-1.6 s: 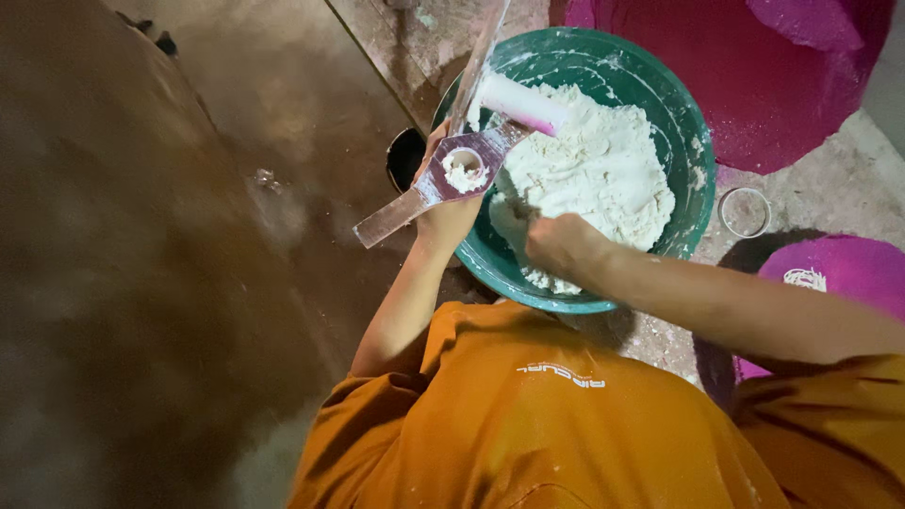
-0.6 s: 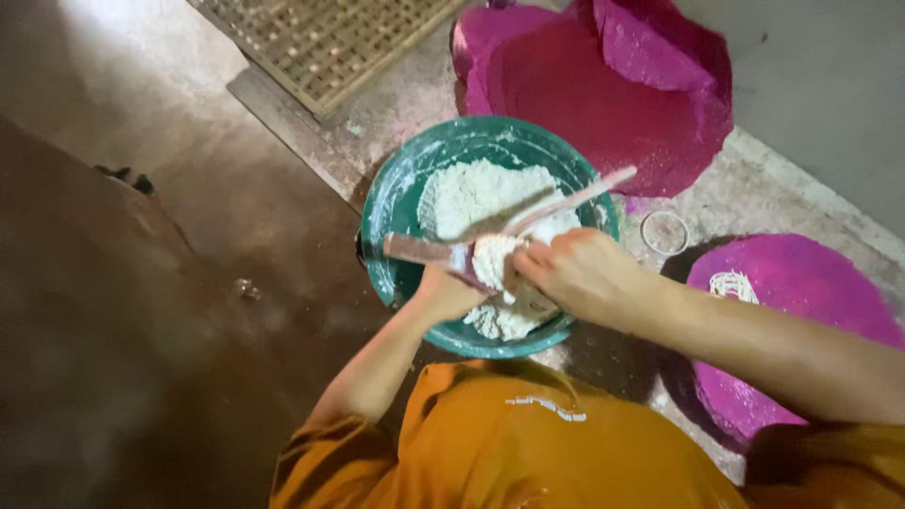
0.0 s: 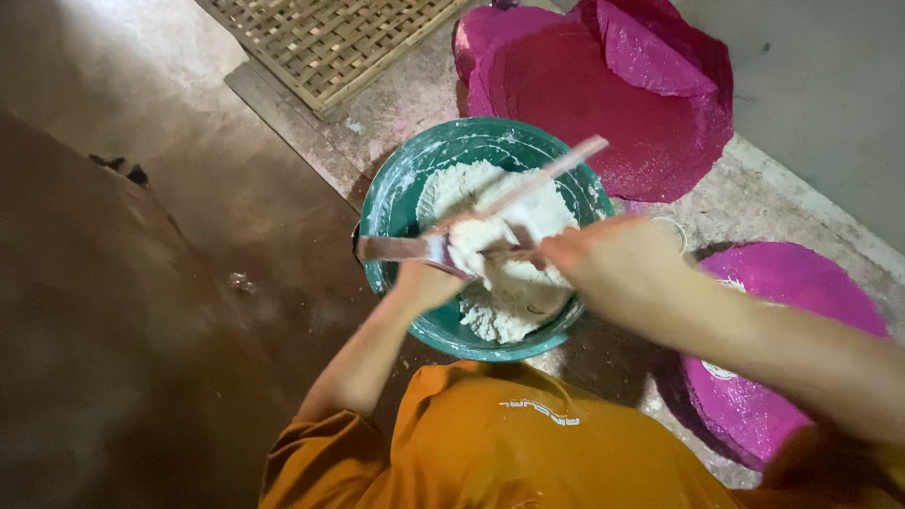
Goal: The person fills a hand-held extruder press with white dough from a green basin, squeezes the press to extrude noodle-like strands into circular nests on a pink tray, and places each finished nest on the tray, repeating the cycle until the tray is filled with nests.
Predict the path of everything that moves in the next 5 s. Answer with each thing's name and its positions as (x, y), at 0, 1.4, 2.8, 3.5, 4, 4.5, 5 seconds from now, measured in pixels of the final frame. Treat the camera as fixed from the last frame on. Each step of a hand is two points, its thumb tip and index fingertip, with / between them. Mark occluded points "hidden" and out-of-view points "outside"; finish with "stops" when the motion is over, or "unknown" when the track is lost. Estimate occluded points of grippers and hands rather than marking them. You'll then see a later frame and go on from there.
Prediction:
wooden hand extruder press: (460, 247) (471, 246) (442, 191) (605, 297) (622, 350) (888, 462) (885, 486)
small dough spatula: (512, 254) hidden hidden hidden (559, 319) stops
round pink mesh tray: (785, 346) (785, 346) (785, 346) (785, 346) (785, 346) (743, 347) (719, 347)
left hand: (489, 263)/(492, 223) (494, 260)/(506, 227) (468, 201)/(438, 142) (551, 335)/(568, 291) (624, 389)/(648, 382) (747, 240)/(755, 214) (630, 269)/(633, 266)
right hand: (576, 270)/(559, 255) (543, 268)/(529, 252) (520, 243)/(508, 208) (701, 258)/(708, 185) (660, 396)/(681, 350) outside/(842, 462) outside/(820, 489)

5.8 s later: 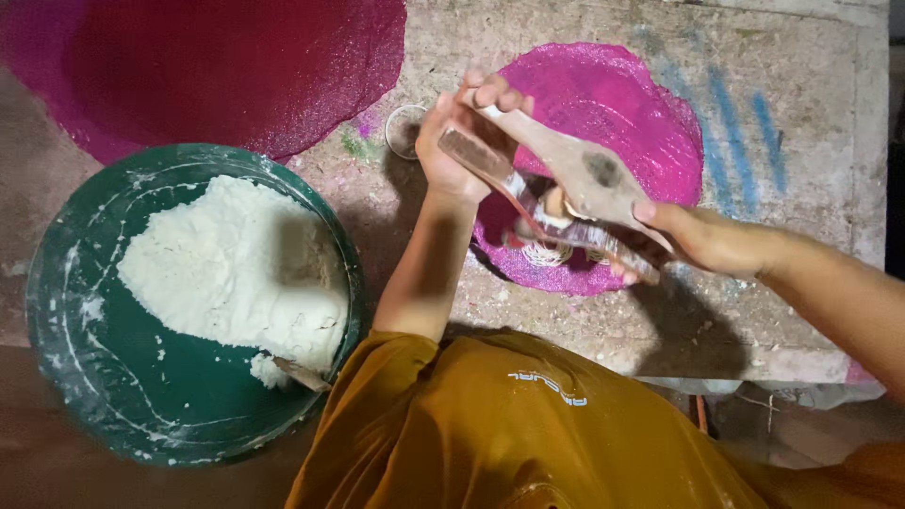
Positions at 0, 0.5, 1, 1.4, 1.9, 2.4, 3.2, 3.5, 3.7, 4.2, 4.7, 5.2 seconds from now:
wooden hand extruder press: (573, 184) (550, 158) (546, 141) (535, 141) (558, 127) (504, 106) (517, 77) (522, 78) (532, 64) (560, 89) (556, 59) (565, 33)
left hand: (436, 96)/(479, 80) (425, 99)/(447, 96) (420, 80)/(444, 79) (444, 109)/(493, 120) (459, 148)/(456, 127) (352, 40)/(396, 59) (383, 13)/(421, 18) (442, 78)/(463, 96) (465, 125)/(453, 70) outside/(465, 3) outside/(456, 15) outside
right hand: (647, 204)/(619, 252) (599, 189)/(620, 231) (596, 171)/(611, 203) (587, 170)/(591, 187) (608, 158)/(597, 192) (555, 129)/(576, 161) (570, 93)/(582, 108) (570, 97)/(576, 125) (574, 88)/(578, 113) (610, 101)/(613, 152) (603, 70)/(626, 106) (614, 49)/(637, 82)

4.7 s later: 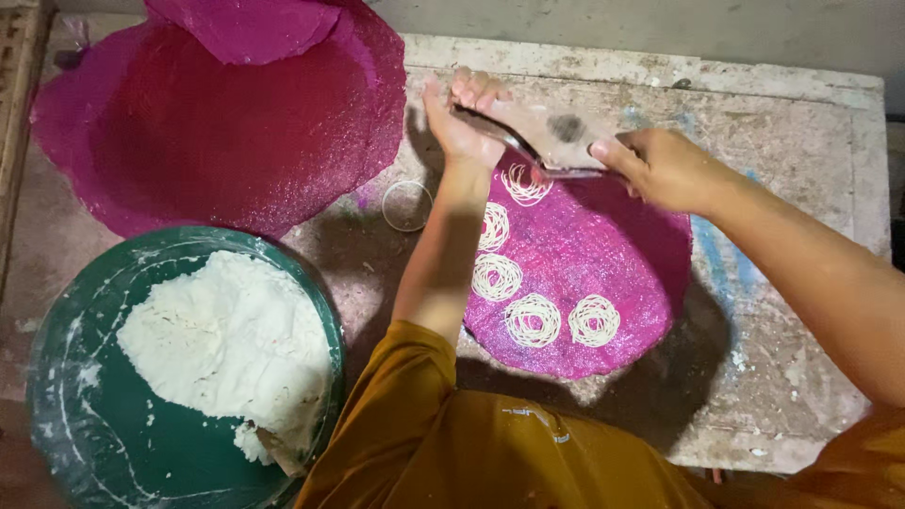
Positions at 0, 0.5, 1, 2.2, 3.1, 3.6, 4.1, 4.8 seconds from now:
wooden hand extruder press: (549, 137) (556, 116) (572, 99) (299, 450) (159, 382) (184, 389) (147, 422) (238, 379)
small dough spatula: (280, 451) (280, 451) (280, 451) (280, 451) (280, 451) (280, 451) (334, 329) (276, 358)
left hand: (425, 73)/(453, 96) (440, 55)/(465, 70) (485, 104)/(505, 119) (258, 446)/(272, 399) (193, 371)/(151, 362) (227, 359)/(137, 358) (170, 398)/(83, 408) (272, 375)/(249, 339)
right hand: (593, 151)/(618, 181) (603, 132)/(628, 160) (610, 125)/(622, 157) outside/(399, 459) (190, 372)/(152, 355) (234, 394)/(174, 408) (371, 327)/(368, 321) (280, 385)/(263, 372)

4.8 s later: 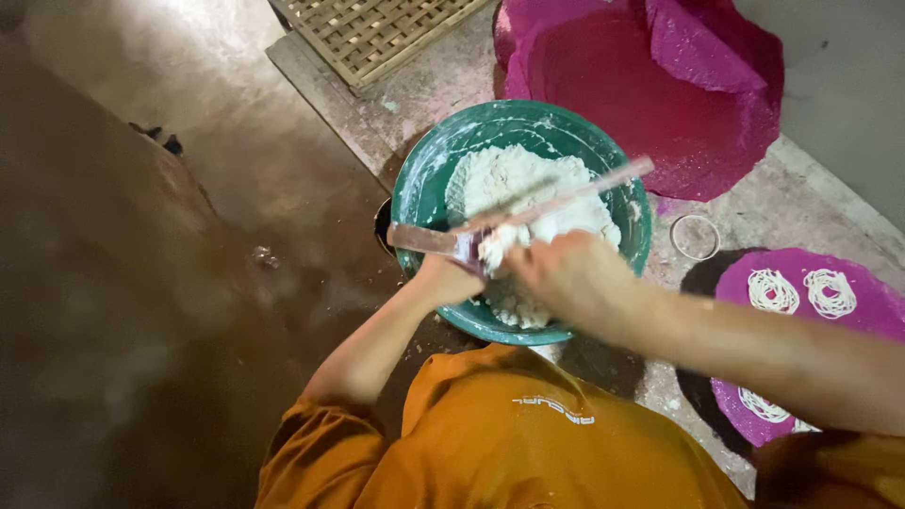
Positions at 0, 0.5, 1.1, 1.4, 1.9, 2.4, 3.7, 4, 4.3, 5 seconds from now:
wooden hand extruder press: (478, 246) (472, 232) (478, 228) (459, 232) (452, 202) (458, 188) (454, 202) (469, 195) (467, 196) (515, 223)
small dough spatula: (538, 253) (553, 225) (528, 229) (516, 232) hidden hidden hidden hidden hidden (538, 286)
left hand: (502, 263)/(512, 227) (504, 257)/(507, 214) (506, 253)/(505, 197) (486, 223)/(487, 175) (475, 204)/(457, 159) (490, 205)/(462, 155) (474, 224)/(456, 151) (495, 217)/(440, 128) (493, 223)/(435, 133) (489, 284)/(511, 266)
right hand: (544, 270)/(533, 253) (627, 233)/(606, 225) (537, 259)/(537, 241) (607, 251)/(595, 234) (553, 214)/(538, 179) (550, 232)/(542, 203) (618, 194)/(597, 181) (584, 190)/(586, 156) (573, 188)/(571, 150) (616, 244)/(623, 158)

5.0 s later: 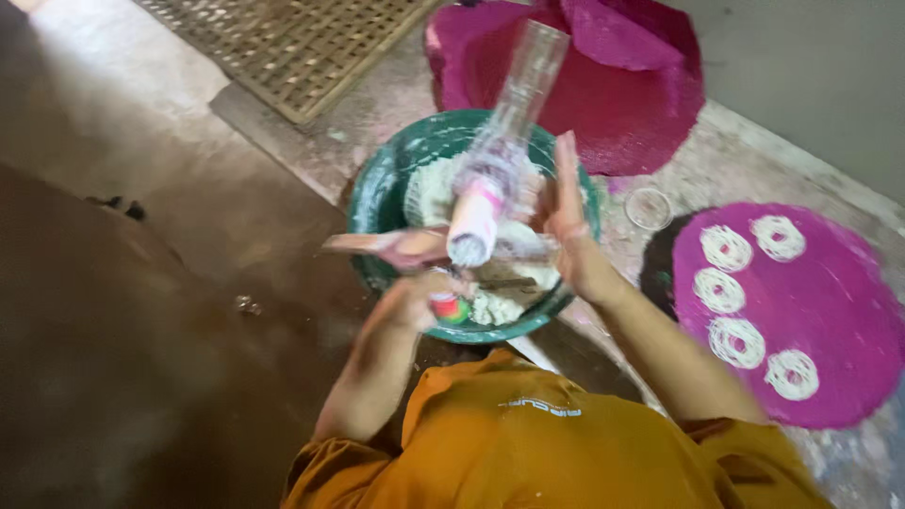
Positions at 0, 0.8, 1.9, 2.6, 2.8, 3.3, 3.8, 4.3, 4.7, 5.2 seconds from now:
wooden hand extruder press: (474, 226) (720, 335) (846, 392) (759, 355) (781, 355) (792, 345) (783, 345) (786, 313) (773, 299) (786, 284)
round pink mesh tray: (785, 314) (785, 314) (734, 304) (763, 302) stops
left hand: (463, 289)/(481, 268) (686, 359)/(688, 342) (723, 207)/(719, 184) (710, 234)/(713, 244) (726, 232)/(733, 246) (732, 222)/(747, 236) (704, 303)/(702, 293) (716, 178)/(751, 206) (692, 186)/(718, 213) (706, 170)/(732, 200)
right hand: (566, 228)/(560, 146) (773, 416)/(812, 305) (900, 491)/(789, 446) (794, 414)/(757, 465) (815, 411)/(795, 464) (827, 401)/(807, 442) (826, 399)/(795, 422) (827, 356)/(789, 391) (812, 336)/(804, 383) (821, 325)/(813, 360)

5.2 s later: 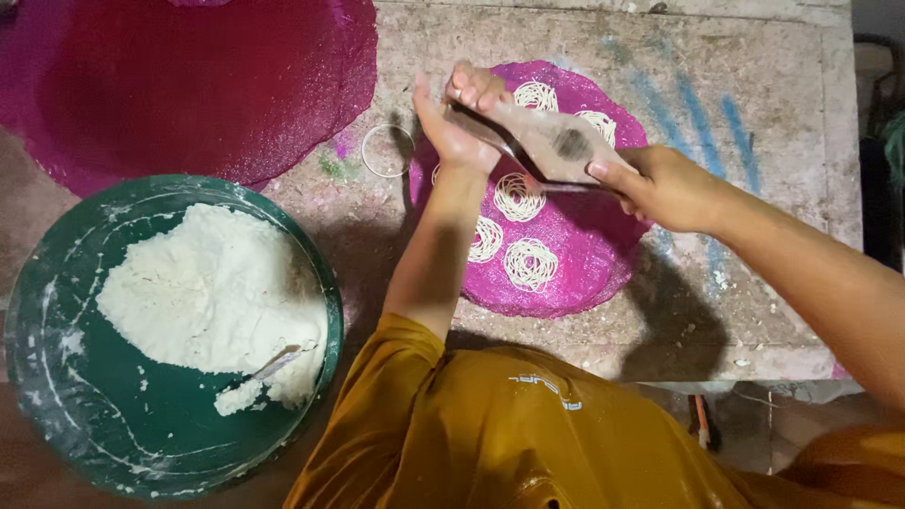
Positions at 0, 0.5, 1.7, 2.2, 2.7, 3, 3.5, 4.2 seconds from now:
wooden hand extruder press: (552, 146) (547, 132) (597, 144) (610, 139) (644, 128) (654, 161) (801, 218) (682, 193)
left hand: (416, 70)/(456, 90) (476, 120)/(501, 150) (489, 48)/(520, 77) (507, 66)/(564, 80) (552, 141)/(546, 110) (547, 150)/(540, 153) (584, 161)/(581, 139) (565, 121)/(575, 133)
right hand: (596, 169)/(614, 193) (588, 158)/(601, 185) (638, 168)/(643, 200) (657, 167)/(669, 197) (679, 165)/(679, 194) (708, 203)/(681, 239) (844, 285)/(748, 295) (725, 252)/(687, 275)

